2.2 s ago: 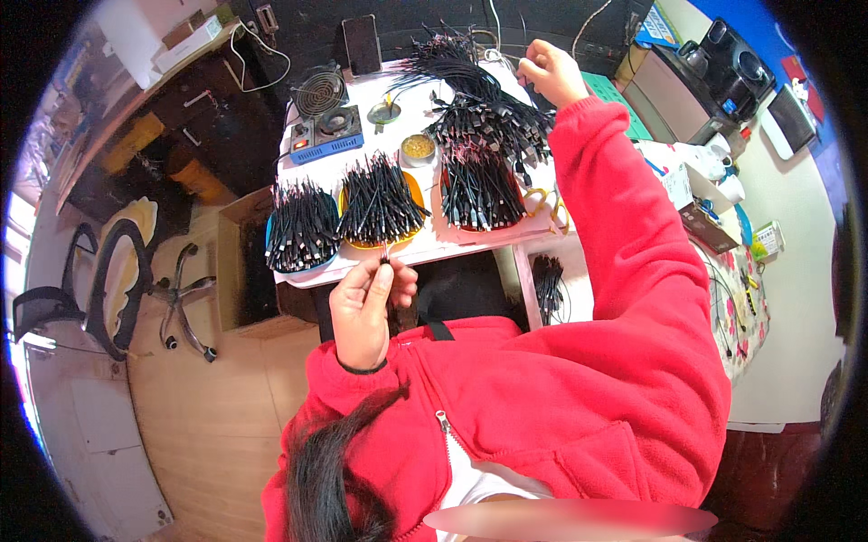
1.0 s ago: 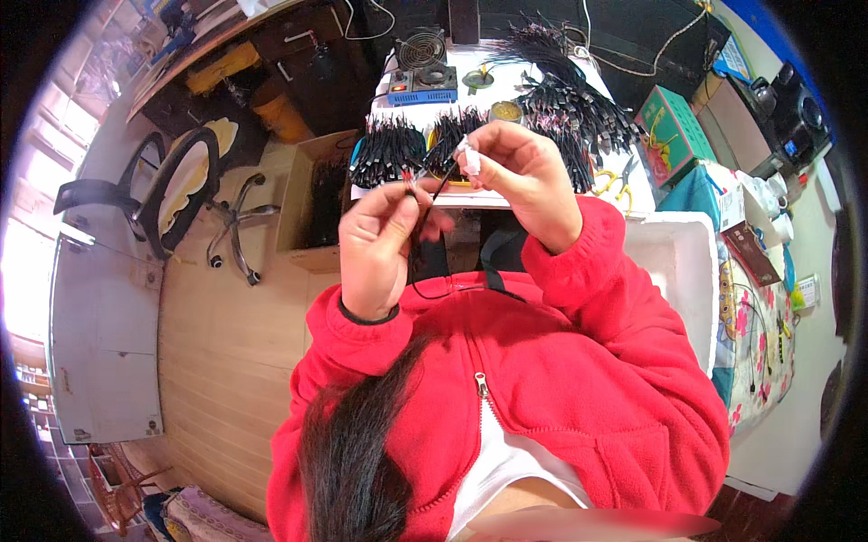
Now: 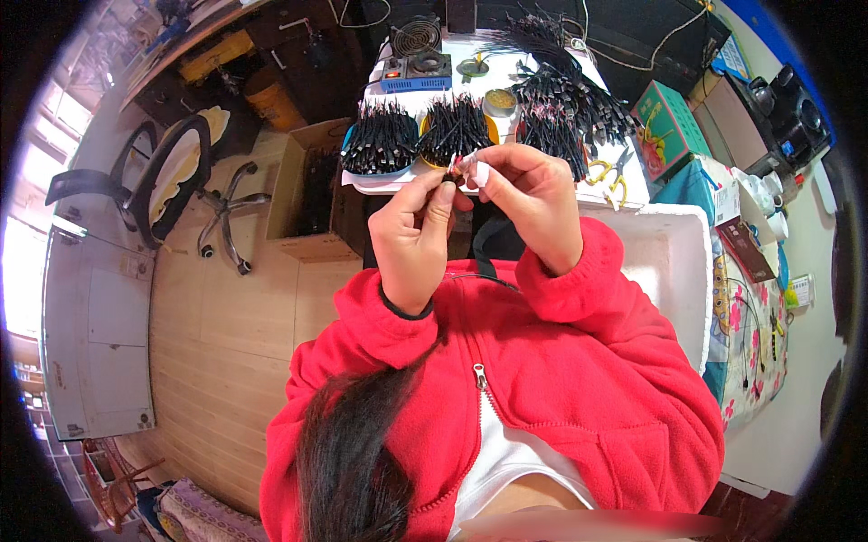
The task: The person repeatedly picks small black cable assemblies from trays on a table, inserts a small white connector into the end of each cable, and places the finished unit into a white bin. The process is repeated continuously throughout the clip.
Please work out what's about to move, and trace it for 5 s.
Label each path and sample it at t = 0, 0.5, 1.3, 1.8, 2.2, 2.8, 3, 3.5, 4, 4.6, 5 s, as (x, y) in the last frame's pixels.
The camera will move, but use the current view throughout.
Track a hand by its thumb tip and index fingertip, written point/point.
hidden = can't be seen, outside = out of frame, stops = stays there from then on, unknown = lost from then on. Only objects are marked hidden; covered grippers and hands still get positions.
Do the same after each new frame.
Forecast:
black multi-lead cable assembly: (452, 184) (462, 193) (479, 213) (487, 224) (490, 222) (489, 232) (486, 230) (485, 255) stops
left hand: (447, 186)/(453, 174) (457, 194)/(473, 184) (472, 213)/(487, 213) (480, 225)/(492, 222) (483, 223)/(495, 224) (484, 228)/(495, 233) (483, 225)/(494, 226) (473, 233)/(482, 237) (469, 231)/(478, 238) (468, 260)/(477, 268) (475, 256)/(480, 265)
right hand: (476, 170)/(470, 165) (489, 172)/(476, 168) (495, 193)/(485, 189) (494, 199)/(476, 194) (499, 196)/(482, 186) (496, 209)/(481, 190) (491, 210)/(476, 189) (477, 218)/(468, 196) (472, 209)/(488, 223) (510, 237)/(501, 216) (502, 249)/(500, 236)

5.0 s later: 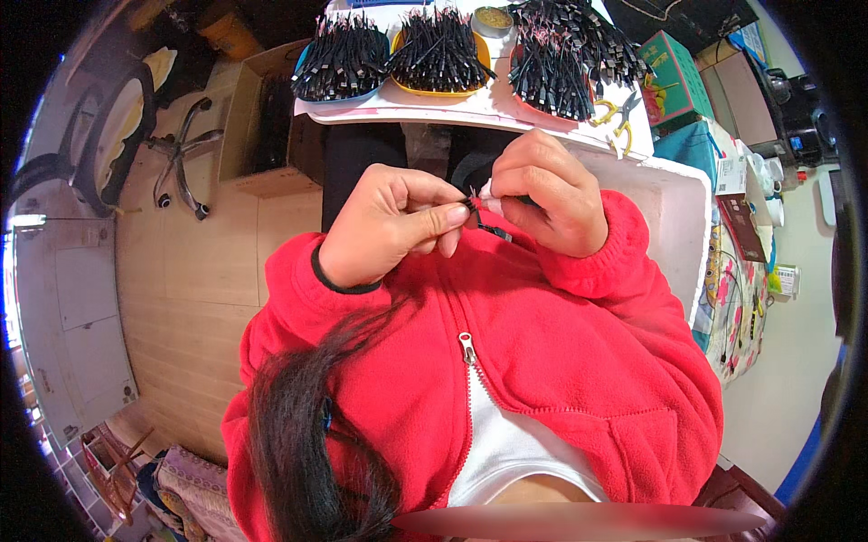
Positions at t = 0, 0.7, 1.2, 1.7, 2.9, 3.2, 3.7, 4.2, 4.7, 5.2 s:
black multi-lead cable assembly: (472, 209) (461, 203) (464, 220) (469, 224) (492, 260) (489, 254) (462, 213) (469, 187) (438, 171) (408, 128)
left hand: (461, 210)/(467, 220) (456, 213)/(461, 199) (451, 230)/(461, 222) (454, 230)/(469, 221) (483, 263)/(490, 257) (476, 262)/(488, 254) (450, 216)/(460, 211) (450, 185)/(461, 179) (423, 170)/(443, 163) (392, 138)/(407, 119)
right hand: (495, 202)/(496, 188) (500, 201)/(502, 188) (497, 206)/(484, 183) (492, 224)/(492, 212) (520, 254)/(520, 241) (509, 257)/(511, 244) (504, 208)/(499, 183) (487, 176)/(482, 192) (466, 168)/(466, 142) (439, 113)/(432, 98)

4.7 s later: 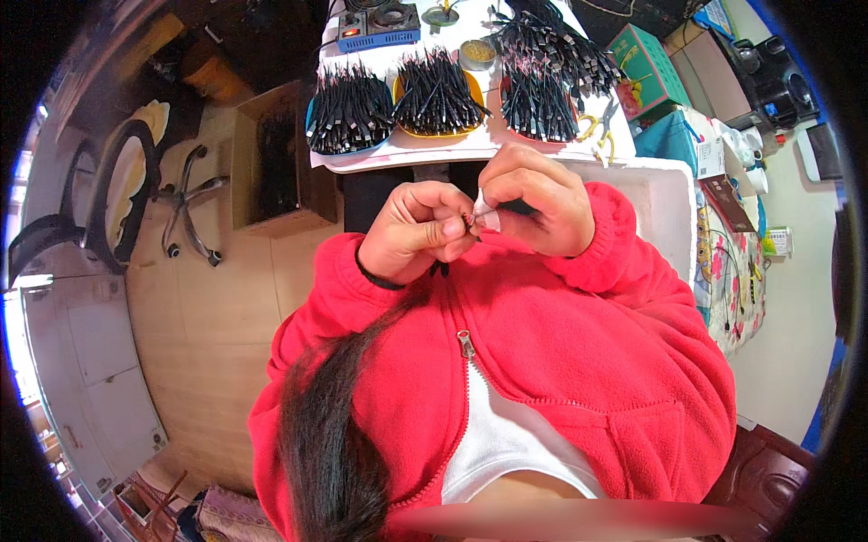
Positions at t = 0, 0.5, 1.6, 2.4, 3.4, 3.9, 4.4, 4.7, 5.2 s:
black multi-lead cable assembly: (467, 222) (434, 185) (398, 153) (384, 159) (366, 169) (368, 165) (495, 79) (650, 194) (614, 227)
left hand: (455, 223)/(469, 215) (421, 194)/(432, 177) (469, 49)/(471, 48) (465, 59)/(469, 59) (371, 20)/(371, 19) (377, 15)/(375, 15) (503, 48)/(505, 41) (546, 99)/(544, 66) (352, 122)/(353, 117)
right hand: (487, 217)/(487, 199) (459, 172)/(451, 158) (509, 176)/(504, 167) (510, 170)/(506, 164) (499, 172)/(494, 165) (504, 174)/(498, 166) (500, 152)/(494, 106) (649, 183)/(628, 177) (607, 234)/(602, 242)

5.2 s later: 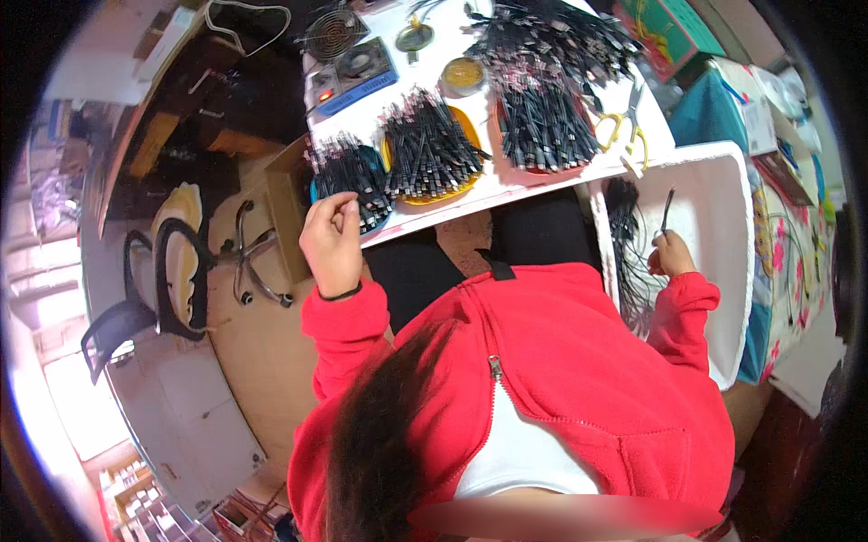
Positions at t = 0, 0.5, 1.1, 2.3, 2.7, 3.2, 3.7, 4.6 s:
black multi-lead cable assembly: (665, 224) (624, 228) hidden hidden hidden hidden hidden hidden
black multi-lead cable assembly: hidden hidden (285, 165) (414, 222) (428, 231) (435, 203) (437, 267) (431, 225)
left hand: (351, 205)/(350, 199) (366, 153)/(352, 165) (292, 166)/(294, 168) (381, 183)/(391, 181) (409, 193)/(422, 189) (425, 206)/(433, 198) (420, 235)/(440, 234) (421, 230)/(425, 216)
right hand: (658, 234)/(654, 242) (626, 226)/(631, 231) (458, 118)/(468, 117) (433, 208)/(443, 199) (451, 208)/(460, 203) (451, 191)/(455, 181) (447, 219)/(444, 205) (444, 232)/(447, 206)

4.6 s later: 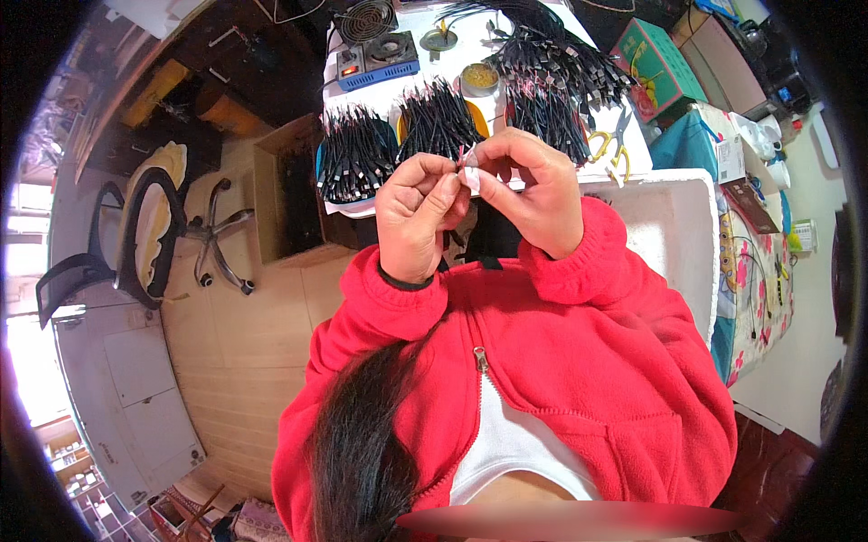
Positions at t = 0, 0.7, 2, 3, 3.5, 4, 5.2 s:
black multi-lead cable assembly: (458, 176) (467, 204) (473, 174) (501, 166) (512, 183) (487, 183) (522, 285)
left hand: (449, 178)/(452, 168) (454, 196)/(463, 185) (470, 161)/(477, 154) (500, 163)/(511, 156) (506, 177)/(521, 182) (493, 169)/(502, 179) (514, 287)/(522, 291)
right hand: (470, 182)/(476, 161) (482, 177)/(473, 176) (557, 94)/(562, 93) (520, 154)/(517, 145) (528, 162)/(518, 161) (564, 50)/(578, 53) (514, 204)/(492, 200)

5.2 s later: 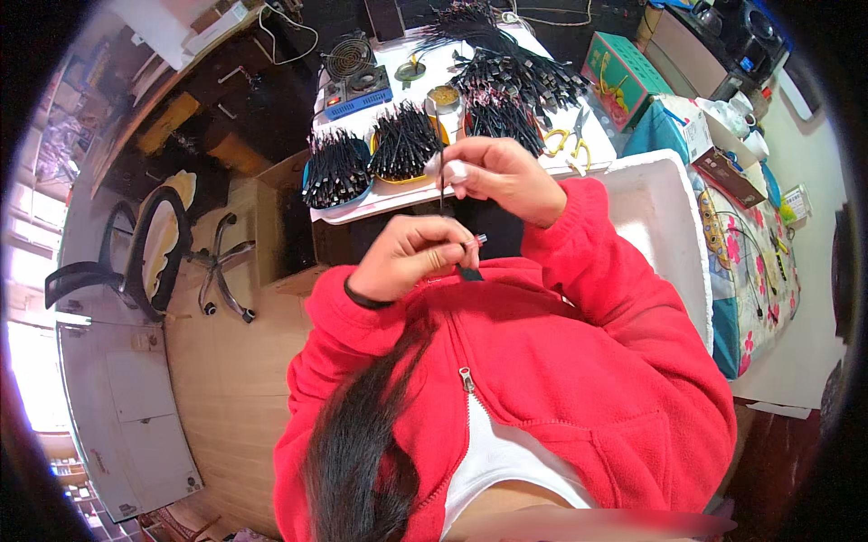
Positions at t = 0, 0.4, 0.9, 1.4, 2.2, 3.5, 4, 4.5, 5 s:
black multi-lead cable assembly: (468, 247) (454, 278) (427, 224) (429, 219) (442, 229) (459, 244) (451, 233) (450, 251) (461, 262)
left hand: (459, 248)/(469, 254) (454, 283)/(459, 291) (411, 206)/(426, 192) (431, 216)/(444, 212) (439, 226)/(453, 233) (451, 241)/(465, 242) (447, 240)/(458, 241) (446, 255)/(455, 255) (457, 267)/(465, 272)
right hand: (453, 174)/(437, 178) (450, 217)/(442, 224) (440, 253)/(442, 244) (462, 209)/(462, 204) (465, 224)/(460, 209) (467, 219)/(456, 218) (462, 199)/(447, 206) (503, 180)/(515, 192) (488, 255)/(480, 243)

